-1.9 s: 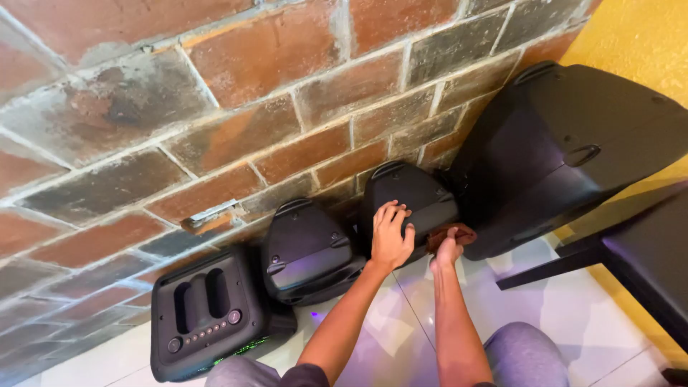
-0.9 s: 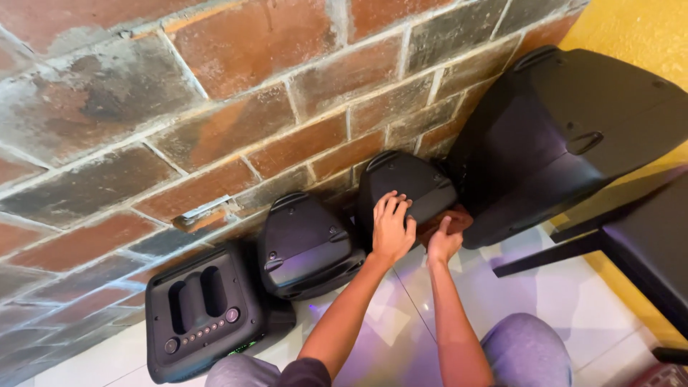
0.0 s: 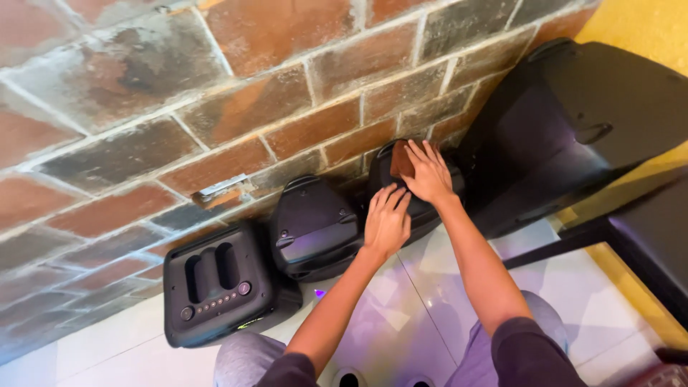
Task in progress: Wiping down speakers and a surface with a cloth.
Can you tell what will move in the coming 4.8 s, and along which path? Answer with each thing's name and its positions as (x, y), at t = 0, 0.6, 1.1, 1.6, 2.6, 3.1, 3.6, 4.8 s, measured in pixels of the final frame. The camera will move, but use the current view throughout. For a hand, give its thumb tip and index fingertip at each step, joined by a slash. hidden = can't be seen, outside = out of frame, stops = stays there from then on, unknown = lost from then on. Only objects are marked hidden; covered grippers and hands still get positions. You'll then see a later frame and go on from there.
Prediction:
brown cloth: (405, 160) (364, 202) (356, 203) (453, 146) (480, 183) (503, 215) (500, 217) (480, 232)
small black tapered speaker: (414, 185) (414, 185) (414, 185) (420, 187) (430, 198) (442, 218) (439, 209) (439, 186)
left hand: (405, 214)/(407, 195) (287, 232)/(276, 221) (290, 236)/(273, 222) (401, 186)/(376, 174) (420, 209)/(381, 191) (432, 240)/(389, 216) (429, 234)/(384, 215) (423, 202)/(386, 192)
right hand: (402, 173)/(407, 145) (361, 208)/(365, 186) (354, 205)/(359, 195) (446, 154)/(456, 141) (467, 189)/(477, 186) (494, 210)/(485, 210) (494, 209)/(481, 209) (476, 217)/(461, 217)

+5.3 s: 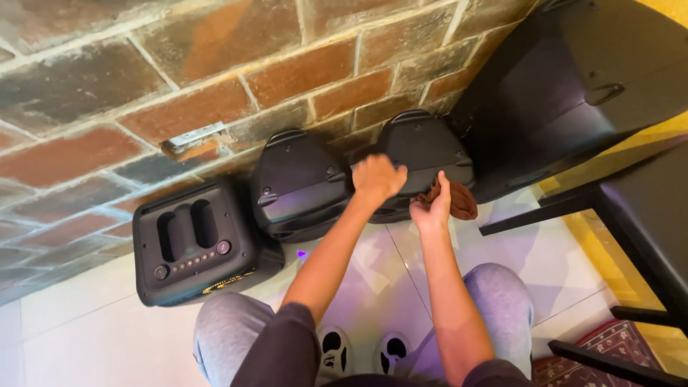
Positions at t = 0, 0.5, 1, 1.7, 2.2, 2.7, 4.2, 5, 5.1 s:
brown cloth: (454, 199) (454, 202) (458, 241) (474, 294) (494, 288) (514, 213) (385, 201) (378, 223) (379, 221)
small black tapered speaker: (424, 161) (421, 167) (423, 201) (427, 249) (433, 256) (443, 227) (438, 220) (433, 220) (431, 219)
left hand: (406, 162)/(374, 152) (414, 123)/(403, 106) (411, 164)/(399, 151) (415, 216)/(401, 196) (412, 226)/(397, 204) (415, 229)/(396, 208) (380, 198)/(382, 198) (379, 219)/(381, 216) (382, 215)/(383, 213)
right hand: (442, 172)/(433, 173) (443, 175)/(435, 174) (444, 218)/(439, 215) (461, 274)/(453, 269) (473, 272)/(467, 271) (488, 213)/(480, 213) (399, 233)/(410, 184) (397, 215)/(413, 181) (396, 211)/(410, 179)

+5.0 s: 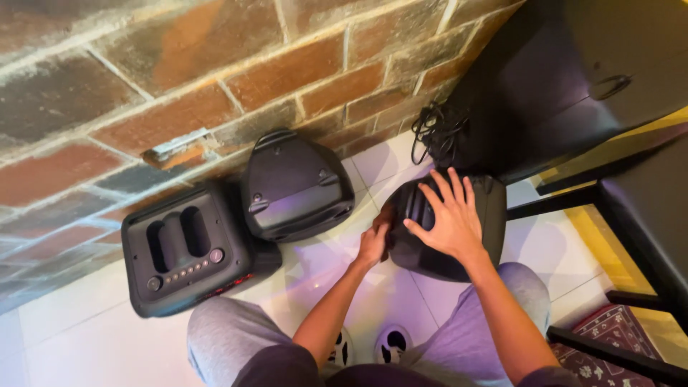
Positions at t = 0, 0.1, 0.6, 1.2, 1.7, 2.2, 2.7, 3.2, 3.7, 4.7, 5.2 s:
brown cloth: (384, 224) (384, 221) (389, 206) (386, 198) (390, 208) (384, 199) (388, 209) (365, 238) (394, 221) (384, 217) (410, 227)
small black tapered speaker: (446, 226) (444, 225) (448, 224) (444, 224) (445, 225) (444, 227) (446, 228) (456, 236) (468, 237) (464, 235) (463, 234)
left hand: (385, 220)/(386, 215) (387, 215)/(387, 211) (390, 210)/(394, 200) (384, 189)/(386, 191) (386, 213)/(392, 209) (380, 204)/(384, 205) (375, 198)/(385, 198) (361, 228)/(364, 235) (399, 220)/(398, 217) (385, 222)/(389, 219) (401, 225)/(414, 225)
right hand: (407, 222)/(424, 184) (406, 219)/(421, 183) (412, 209)/(421, 183) (416, 211)/(422, 188) (418, 208)/(422, 186) (422, 207)/(422, 188) (422, 220)/(428, 188) (447, 233)/(451, 201) (462, 232)/(467, 199) (458, 232)/(463, 199) (455, 232)/(459, 198)

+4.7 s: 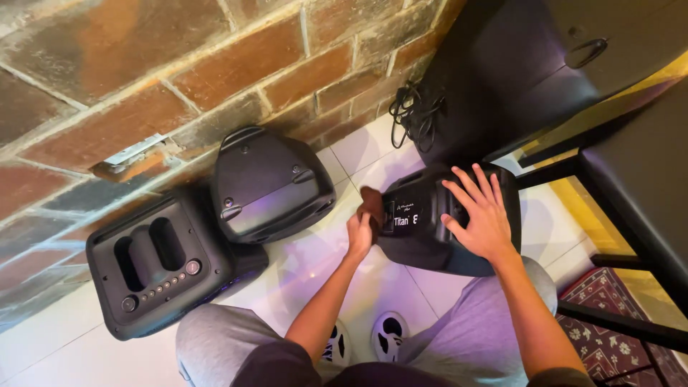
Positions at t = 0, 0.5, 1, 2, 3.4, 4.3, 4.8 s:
brown cloth: (371, 207) (397, 215) (400, 206) (396, 214) (378, 209) (374, 214) (380, 216)
left hand: (372, 213)/(376, 210) (388, 214)/(401, 213) (398, 201)/(403, 200) (384, 209)/(392, 204) (383, 206)/(384, 210) (375, 214)/(376, 211) (374, 216)/(373, 211)

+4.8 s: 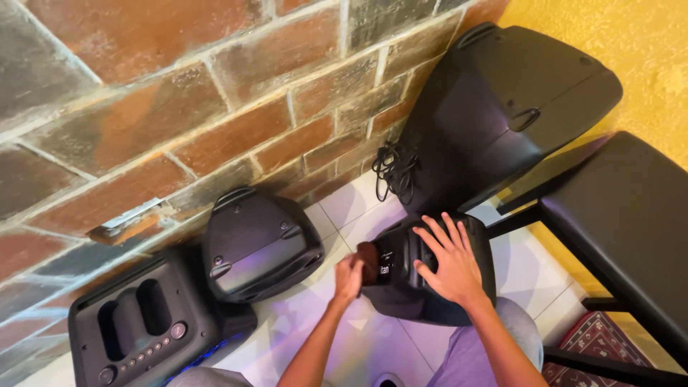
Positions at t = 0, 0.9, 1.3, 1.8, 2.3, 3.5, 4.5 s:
brown cloth: (368, 261) (348, 284) (353, 282) (398, 248) (390, 247) (424, 212) (429, 215)
small black tapered speaker: (430, 269) (423, 265) (414, 260) (424, 275) (409, 267) (401, 245) (396, 230)
left hand: (362, 261)/(361, 256) (333, 282)/(348, 279) (348, 284)/(353, 276) (382, 277)/(385, 237) (355, 294)/(369, 298) (355, 277)/(356, 271) (358, 275)/(369, 276)
right hand: (416, 262)/(416, 227) (400, 257)/(401, 222) (383, 253)/(385, 218) (409, 253)/(405, 222) (385, 258)/(385, 210) (419, 213)/(447, 191) (425, 209)/(444, 196)

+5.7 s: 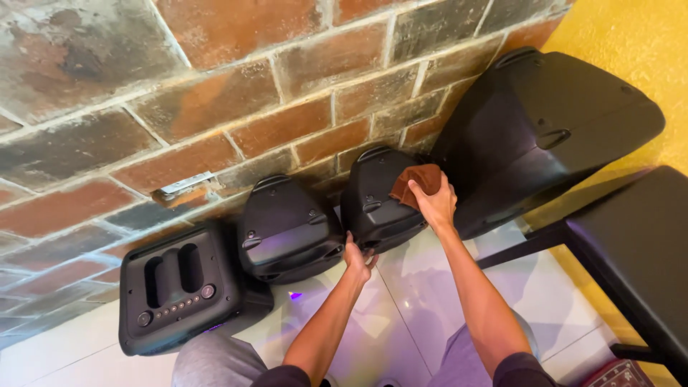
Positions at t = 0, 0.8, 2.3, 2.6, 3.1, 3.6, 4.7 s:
brown cloth: (416, 184) (411, 178) (284, 224) (293, 224) (295, 248) (295, 250) (303, 262)
small black tapered speaker: (290, 229) (290, 229) (278, 235) (280, 241) (282, 254) (280, 261) (283, 271)
left hand: (348, 231)/(361, 237) (351, 236)/(352, 229) (243, 240)/(231, 236) (239, 243)/(226, 238) (236, 248)/(230, 238) (238, 266)/(227, 257) (242, 282)/(233, 273)
right hand: (410, 182)/(441, 168) (407, 176)/(437, 164) (283, 227)/(289, 197) (286, 225)/(303, 198) (286, 249)/(309, 217) (288, 251)/(303, 222) (298, 263)/(315, 236)

